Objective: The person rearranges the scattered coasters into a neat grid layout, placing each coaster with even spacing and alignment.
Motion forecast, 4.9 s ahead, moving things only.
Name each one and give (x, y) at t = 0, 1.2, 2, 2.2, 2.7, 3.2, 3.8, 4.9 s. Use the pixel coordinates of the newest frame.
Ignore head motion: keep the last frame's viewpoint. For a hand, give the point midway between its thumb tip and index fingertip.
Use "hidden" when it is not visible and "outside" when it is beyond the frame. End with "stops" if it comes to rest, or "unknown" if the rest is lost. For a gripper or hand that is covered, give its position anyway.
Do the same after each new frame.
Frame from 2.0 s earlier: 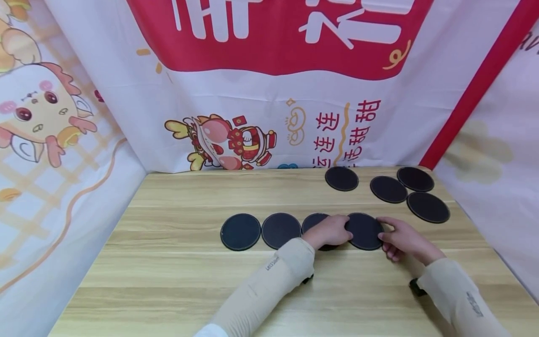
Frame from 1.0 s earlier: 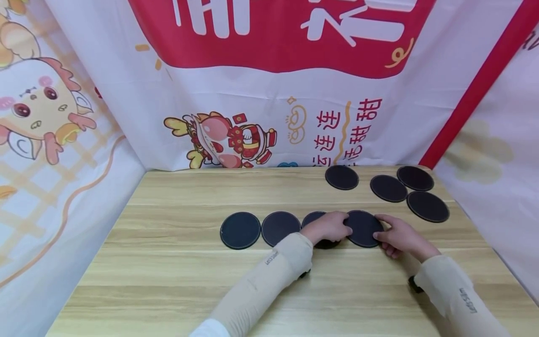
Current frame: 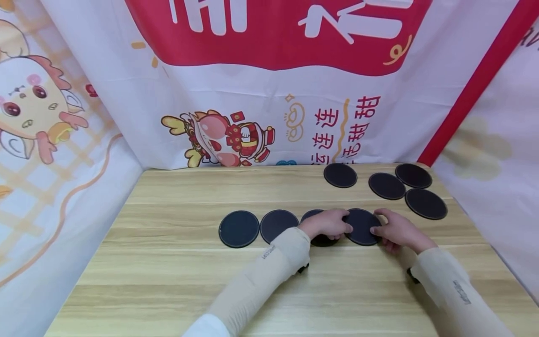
round black coaster: (340, 175) (341, 175) (332, 168) (330, 165) (322, 165) (311, 173) (299, 187) (259, 238)
left hand: (347, 219) (325, 171) (314, 167) (310, 164) (303, 162) (292, 167) (279, 180) (244, 229)
right hand: (368, 221) (349, 179) (343, 166) (339, 164) (333, 162) (322, 169) (311, 183) (273, 228)

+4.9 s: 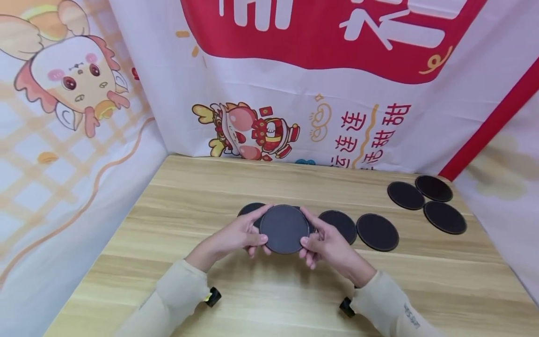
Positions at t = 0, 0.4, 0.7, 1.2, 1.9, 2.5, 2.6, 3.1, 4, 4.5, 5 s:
round black coaster: (284, 229) (268, 244) (256, 260) (247, 264) (247, 260) (247, 259) (247, 259) (247, 258) (255, 260) stops
round black coaster: (406, 196) (406, 196) (406, 196) (406, 196) (406, 196) (406, 196) (406, 196) (406, 196) (406, 196) (403, 194) (377, 189)
left hand: (268, 220) (253, 236) (243, 248) (233, 254) (234, 251) (239, 248) (239, 247) (239, 247) (323, 203) (353, 187) (364, 187)
right hand: (296, 222) (280, 237) (271, 253) (260, 256) (260, 253) (259, 252) (259, 252) (259, 251) (322, 213) (401, 192) (382, 193)

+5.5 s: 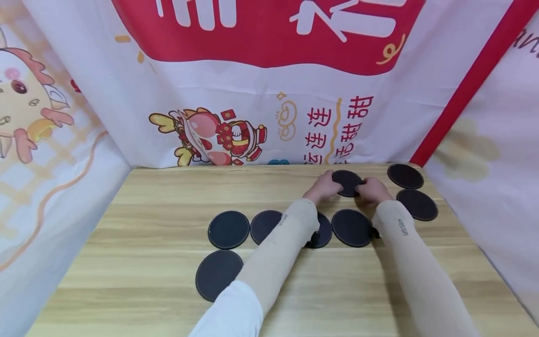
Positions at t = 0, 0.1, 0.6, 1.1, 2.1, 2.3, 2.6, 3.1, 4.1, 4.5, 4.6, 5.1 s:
round black coaster: (347, 183) (345, 183) (338, 176) (333, 169) (317, 181) (309, 187) (298, 196) (285, 215) (266, 273) (263, 279) stops
left hand: (332, 177) (331, 176) (318, 173) (315, 163) (299, 171) (293, 176) (283, 183) (268, 200) (256, 257) (254, 267) (254, 268) (254, 262)
right hand: (355, 186) (353, 185) (348, 176) (344, 170) (328, 177) (320, 182) (311, 190) (300, 203) (280, 260) stops

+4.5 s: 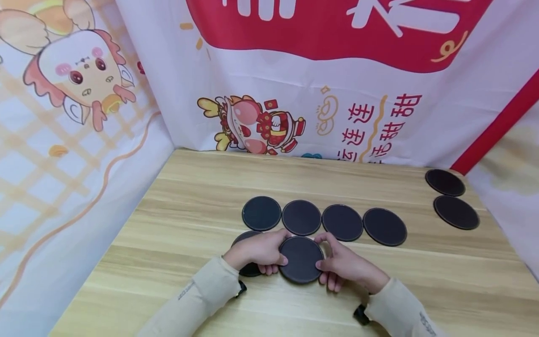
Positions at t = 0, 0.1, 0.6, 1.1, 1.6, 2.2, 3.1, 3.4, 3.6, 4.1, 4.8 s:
round black coaster: (456, 213) (456, 213) (456, 213) (456, 213) (456, 213) (456, 213) (455, 210) (455, 209) (454, 210) (406, 197) (389, 180)
left hand: (288, 251) (287, 251) (287, 246) (288, 246) (286, 247) (287, 235) (366, 172) (379, 181) (384, 189) (387, 192) (369, 179)
right hand: (310, 253) (310, 253) (310, 250) (309, 248) (306, 250) (311, 249) (428, 197) (452, 207) (449, 212) (408, 199) (397, 177)

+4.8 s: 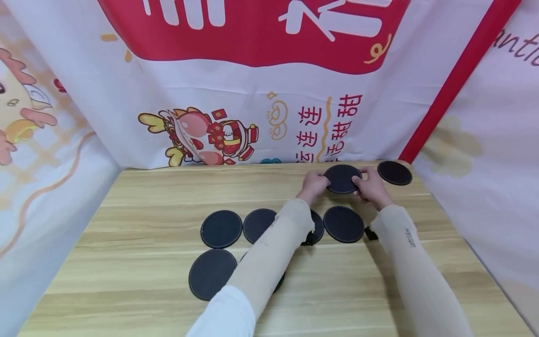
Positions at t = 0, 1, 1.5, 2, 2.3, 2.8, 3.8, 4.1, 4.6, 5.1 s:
round black coaster: (343, 179) (336, 177) (329, 189) (320, 210) (316, 220) (313, 242) (309, 268) stops
left hand: (325, 180) (316, 170) (309, 183) (300, 201) (297, 211) (295, 233) (294, 259) (293, 259) (295, 259) (296, 263)
right hand: (350, 175) (344, 173) (339, 184) (331, 206) (327, 215) (325, 235) (320, 260) (320, 260) stops

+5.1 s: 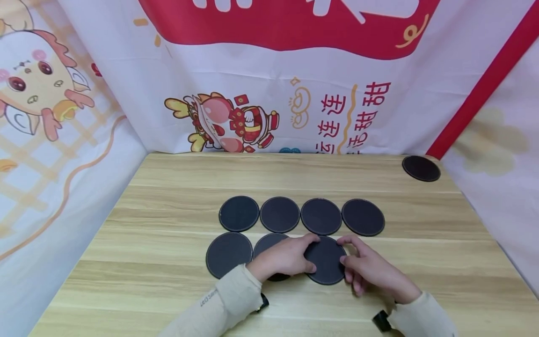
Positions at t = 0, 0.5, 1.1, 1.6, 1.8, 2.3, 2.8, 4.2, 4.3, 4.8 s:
round black coaster: (421, 168) (421, 168) (421, 168) (398, 171) (390, 172) (378, 171) (366, 172) (364, 171) (366, 177) (376, 208)
left hand: (313, 253) (310, 261) (312, 255) (343, 216) (351, 201) (355, 170) (349, 167) (345, 165) (347, 171) (356, 199)
right hand: (334, 250) (331, 254) (367, 214) unknown

